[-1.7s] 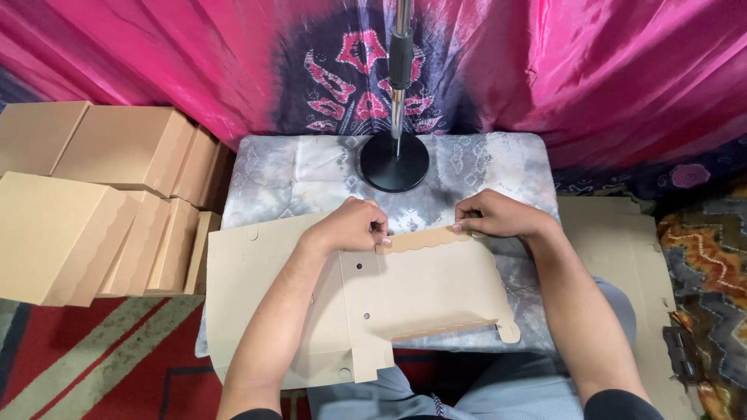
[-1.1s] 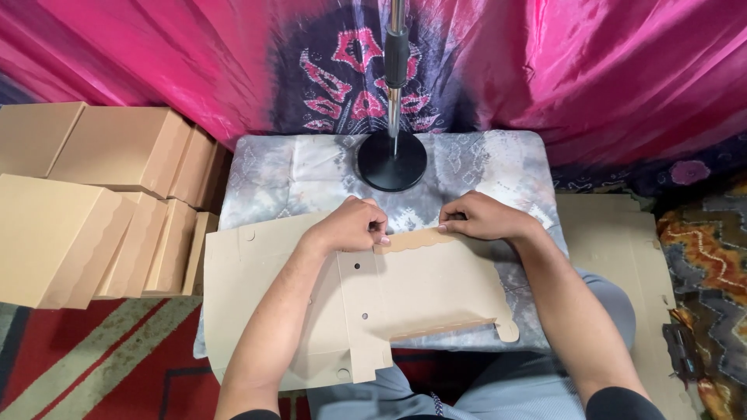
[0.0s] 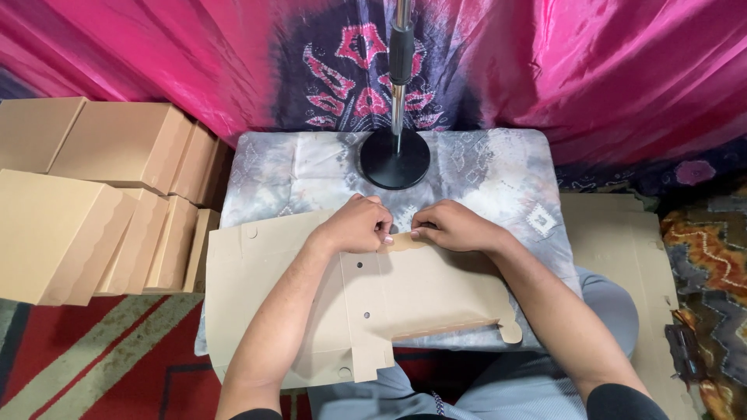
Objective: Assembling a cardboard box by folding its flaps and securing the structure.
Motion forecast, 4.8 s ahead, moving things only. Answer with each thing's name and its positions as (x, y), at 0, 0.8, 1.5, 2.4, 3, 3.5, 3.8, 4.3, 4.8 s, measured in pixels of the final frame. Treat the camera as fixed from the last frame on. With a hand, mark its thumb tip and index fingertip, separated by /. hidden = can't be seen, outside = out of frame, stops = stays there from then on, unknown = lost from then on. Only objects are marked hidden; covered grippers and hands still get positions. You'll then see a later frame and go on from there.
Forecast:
left hand: (395, 244)/(381, 243) (396, 247)/(377, 244) (390, 241)/(378, 244) (390, 241)/(375, 243) (390, 239)/(375, 242) (390, 239)/(376, 242) (392, 239)/(377, 242) (415, 229)/(382, 239) (419, 241)/(385, 241)
right hand: (414, 233)/(419, 238) (401, 237)/(404, 242) (447, 227)/(449, 233) (452, 226)/(458, 232) (447, 224)/(455, 229) (448, 224)/(458, 229) (436, 221)/(467, 227) stops

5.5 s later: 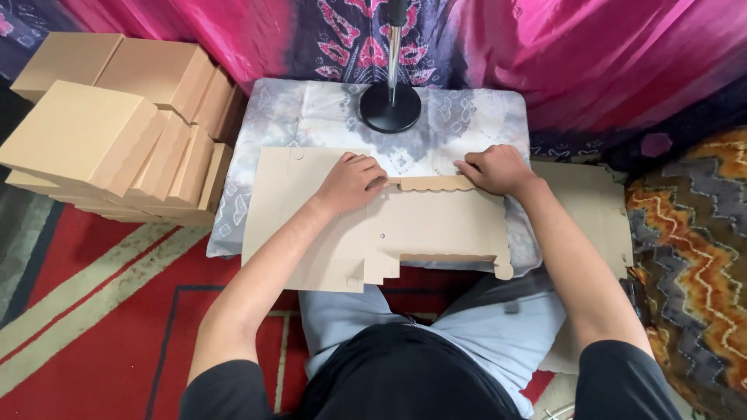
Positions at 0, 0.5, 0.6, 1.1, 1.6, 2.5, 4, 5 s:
left hand: (384, 187)/(382, 179) (393, 190)/(391, 189) (392, 190)/(391, 188) (381, 177)/(374, 166) (381, 176)/(373, 162) (381, 175)/(372, 162) (380, 173)/(372, 170) (379, 173)/(371, 158)
right hand: (457, 164)/(480, 173) (439, 188)/(431, 171) (427, 195)/(411, 181) (399, 202)/(386, 182) (404, 211)/(404, 183) (374, 207)/(379, 184) (387, 195)/(394, 194) (391, 198)/(391, 192)

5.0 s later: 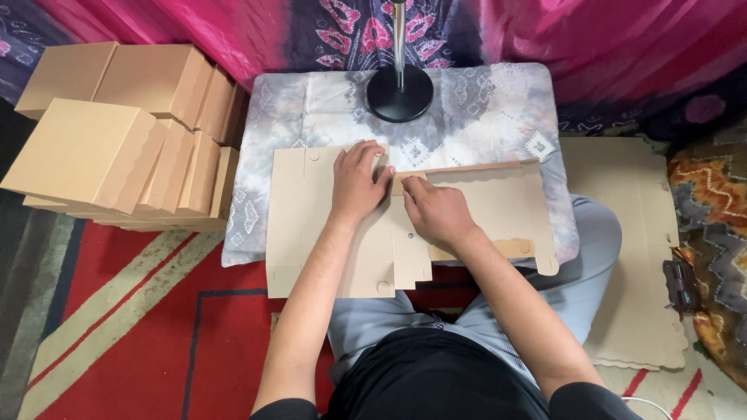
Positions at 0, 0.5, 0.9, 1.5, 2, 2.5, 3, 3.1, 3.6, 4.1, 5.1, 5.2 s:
left hand: (393, 169)/(384, 153) (398, 173)/(383, 150) (398, 171)/(376, 141) (396, 171)/(378, 145) (393, 168)/(379, 145) (386, 169)/(380, 144) (393, 180)/(387, 170) (396, 195)/(389, 179) (357, 209)/(331, 185) (409, 204)/(389, 181) (372, 188)/(362, 173) (334, 190)/(321, 176)
right hand: (408, 196)/(408, 189) (413, 189)/(419, 183) (411, 189)/(417, 185) (406, 193)/(408, 180) (407, 195)/(408, 187) (404, 202)/(406, 190) (407, 195)/(408, 188) (408, 195)/(408, 187) (406, 196)/(407, 192) (413, 200)/(406, 191) (424, 195)/(405, 181) (424, 195)/(405, 182)

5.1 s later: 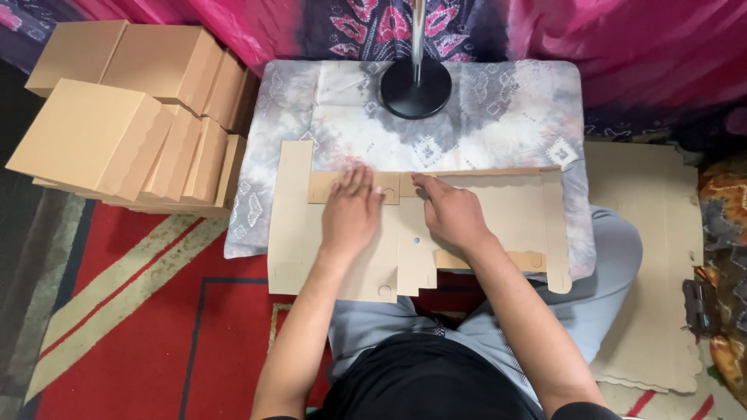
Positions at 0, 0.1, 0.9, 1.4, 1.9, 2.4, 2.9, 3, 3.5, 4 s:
left hand: (379, 188)/(370, 170) (340, 187)/(327, 170) (342, 188)/(330, 172) (409, 191)/(399, 172) (379, 187)/(368, 169) (346, 187)/(334, 169) (415, 193)/(404, 172) (402, 191)/(393, 172) (388, 184)/(371, 166) (348, 186)/(335, 168)

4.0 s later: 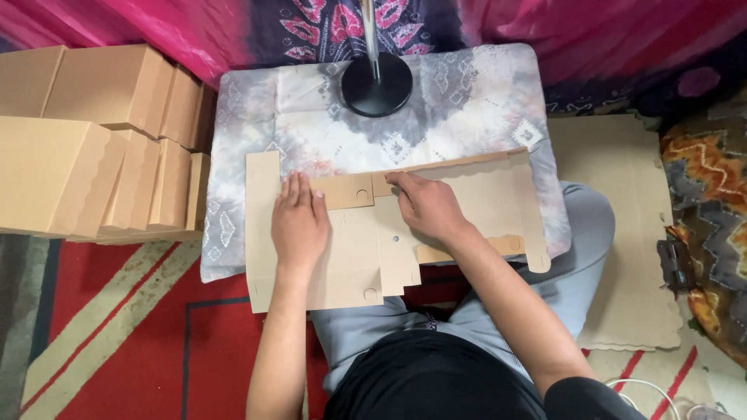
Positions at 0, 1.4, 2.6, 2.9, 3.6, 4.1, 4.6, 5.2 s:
flat die-cut cardboard box blank: (388, 225) (388, 226) (385, 227) (386, 224) (383, 227) (379, 230) stops
left hand: (319, 193)/(303, 176) (379, 203)/(363, 182) (304, 201)/(292, 188) (357, 198)/(344, 182) (302, 195)/(297, 179) (294, 188)/(269, 139) (283, 178)/(270, 141) (285, 176)/(270, 139)
right hand: (407, 192)/(389, 180) (401, 193)/(387, 183) (398, 194)/(385, 187) (395, 194)/(383, 188) (387, 205)/(375, 193) (373, 219)/(357, 195) (362, 208)/(338, 188) (373, 202)/(342, 186)

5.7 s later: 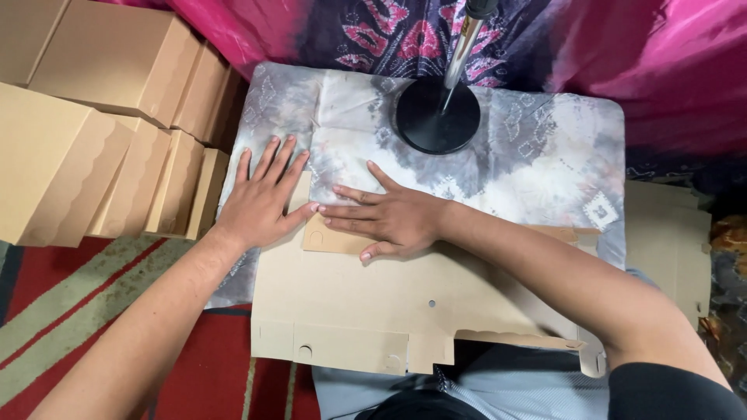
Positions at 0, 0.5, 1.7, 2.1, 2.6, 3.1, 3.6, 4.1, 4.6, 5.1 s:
flat die-cut cardboard box blank: (418, 285) (419, 285) (423, 284) (423, 283) (421, 281) (422, 283) (426, 285) (426, 271) (436, 292) (433, 292)
left hand: (319, 205)/(307, 153) (319, 206)/(307, 155) (321, 207)/(308, 156) (320, 206)/(307, 155) (321, 206)/(308, 155) (321, 206)/(308, 155) (322, 204)/(309, 155) (316, 199)/(306, 156) (329, 210)/(321, 180) (365, 202)/(339, 160)
right hand: (362, 262)/(325, 222) (416, 249)/(381, 227) (432, 243)/(401, 228) (374, 254)/(341, 223) (370, 254)/(344, 224) (391, 259)/(367, 231) (447, 293)/(435, 246) (476, 229)/(464, 217) (505, 236)/(507, 232) (529, 255)/(524, 244)

